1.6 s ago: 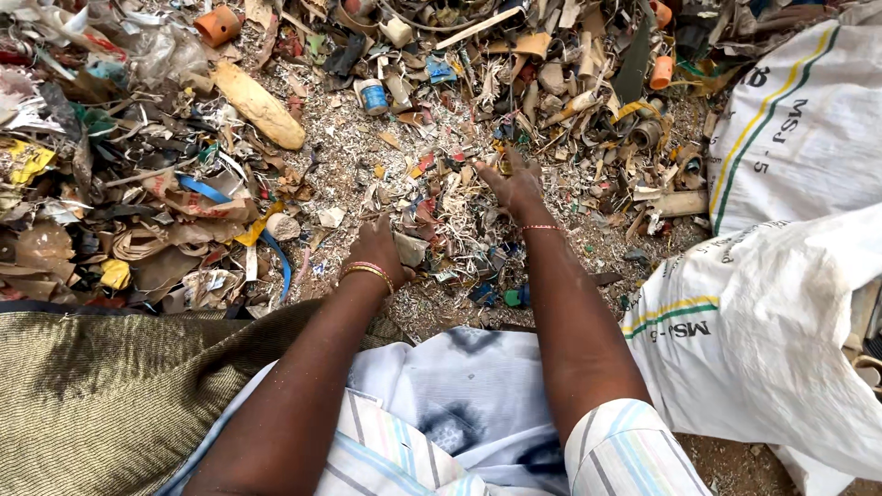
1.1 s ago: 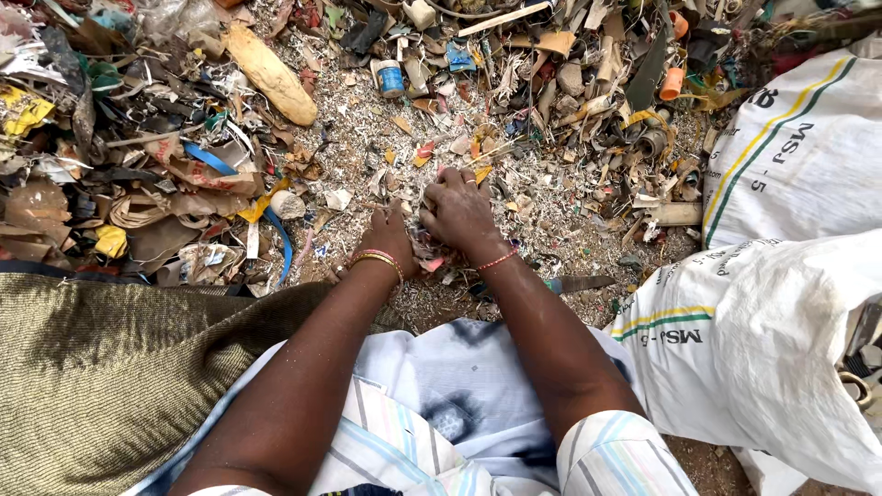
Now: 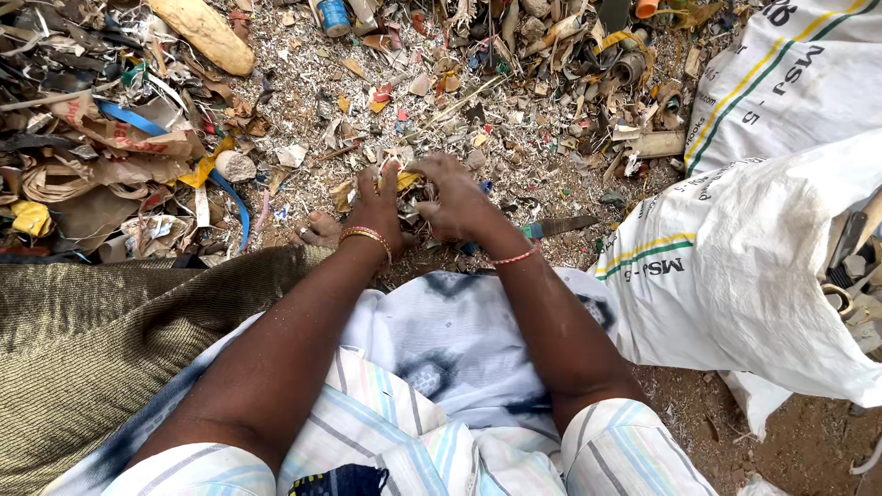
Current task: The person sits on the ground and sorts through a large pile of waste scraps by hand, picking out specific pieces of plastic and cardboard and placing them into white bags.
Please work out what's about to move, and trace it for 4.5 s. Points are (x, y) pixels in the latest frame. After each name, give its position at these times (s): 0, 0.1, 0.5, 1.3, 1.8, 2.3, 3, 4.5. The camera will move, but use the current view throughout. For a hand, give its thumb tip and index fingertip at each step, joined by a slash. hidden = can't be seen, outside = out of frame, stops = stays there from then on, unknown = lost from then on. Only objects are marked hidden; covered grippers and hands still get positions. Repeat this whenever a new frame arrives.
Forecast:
handful of mixed plastic and cardboard scraps: (411, 200) (431, 203) (423, 195) (324, 64) hidden hidden hidden hidden
left hand: (415, 241)/(391, 160) (415, 247)/(398, 164) (410, 242)/(401, 165) (276, 117)/(249, 44) (126, 130)/(25, 57) (376, 199)/(353, 163) (376, 187)/(342, 161) (355, 182)/(336, 156)
right hand: (424, 208)/(420, 163) (468, 218)/(477, 157) (436, 233)/(454, 164) (284, 175)/(276, 77) (326, 188)/(319, 108) (497, 179)/(497, 141) (424, 106)/(434, 76) (466, 177)/(464, 149)

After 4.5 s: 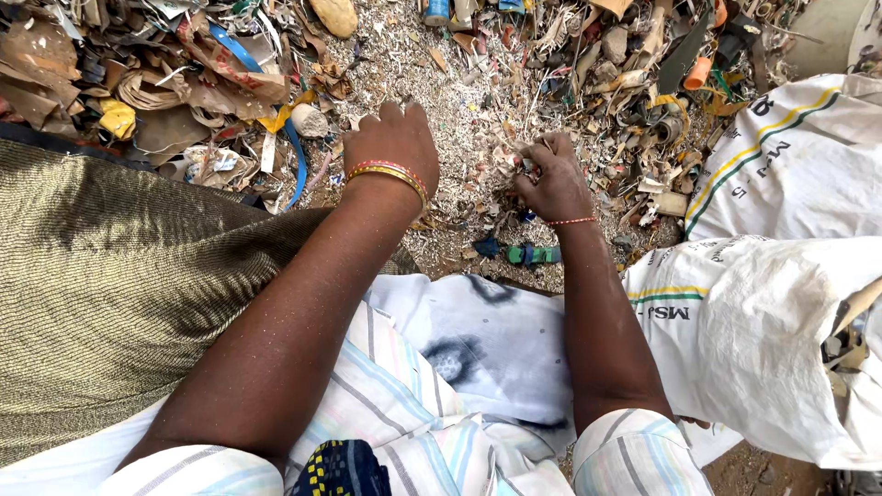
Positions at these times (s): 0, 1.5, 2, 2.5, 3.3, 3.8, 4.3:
left hand: (415, 151)/(403, 120) (442, 168)/(417, 131) (442, 168)/(416, 133) (443, 167)/(416, 133) (443, 172)/(415, 134) (439, 169)/(414, 140) (417, 164)/(406, 135)
right hand: (508, 183)/(513, 156) (481, 161)/(512, 141) (519, 224)/(522, 187) (554, 217)/(573, 186) (487, 246)/(511, 213) (548, 174)/(564, 158) (465, 103)/(478, 96)

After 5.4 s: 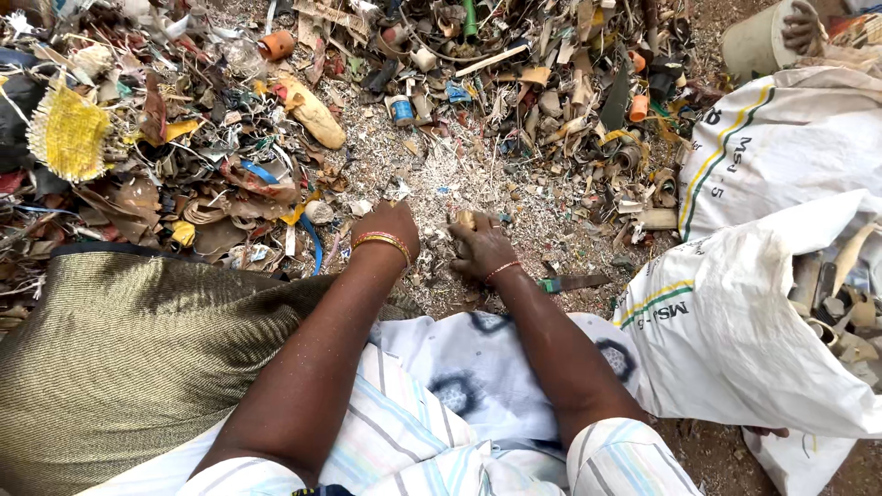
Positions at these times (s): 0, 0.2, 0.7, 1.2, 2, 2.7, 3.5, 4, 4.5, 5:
small bunch of scraps with a tan chip: (464, 219) (480, 213) (447, 170) hidden hidden hidden hidden hidden hidden hidden
small bunch of grey and blue scraps: hidden hidden hidden hidden hidden (475, 237) (475, 237) (435, 230) (485, 246) (476, 234)
left hand: (406, 233)/(397, 215) (404, 235)/(395, 214) (402, 235)/(392, 225) (396, 226)/(387, 220) (391, 217)/(376, 196) (399, 224)/(382, 200) (392, 219)/(381, 203) (389, 226)/(380, 202) (398, 227)/(387, 206) (405, 226)/(394, 205)
right hand: (452, 271)/(451, 230) (472, 253)/(468, 226) (436, 188)/(445, 149) (401, 194)/(396, 157) (403, 256)/(390, 243) (479, 287)/(487, 245) (489, 202)/(512, 193) (433, 262)/(425, 237) (470, 268)/(494, 225) (455, 251)/(464, 223)

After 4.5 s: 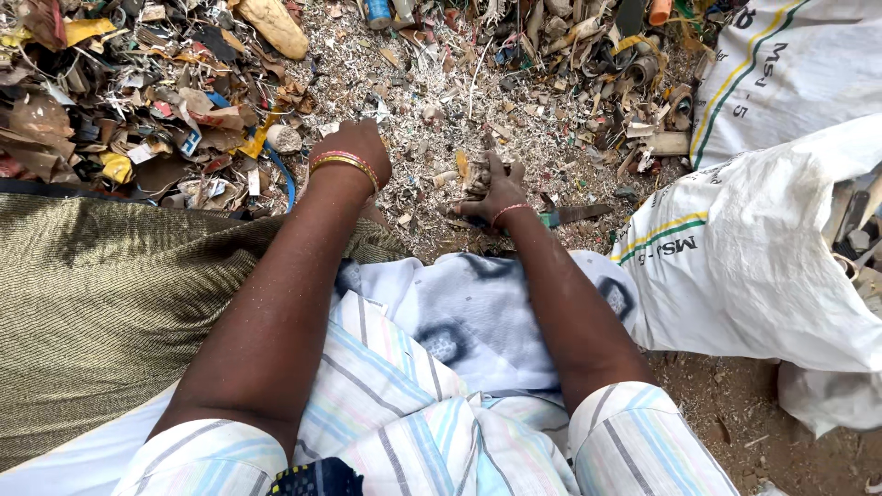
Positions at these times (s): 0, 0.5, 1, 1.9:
left hand: (376, 161)/(363, 136) (383, 159)/(370, 134) (375, 73)/(355, 40) (361, 71)/(341, 32)
right hand: (459, 207)/(487, 158) (442, 188)/(452, 156) (363, 97)/(358, 74) (434, 129)/(431, 126)

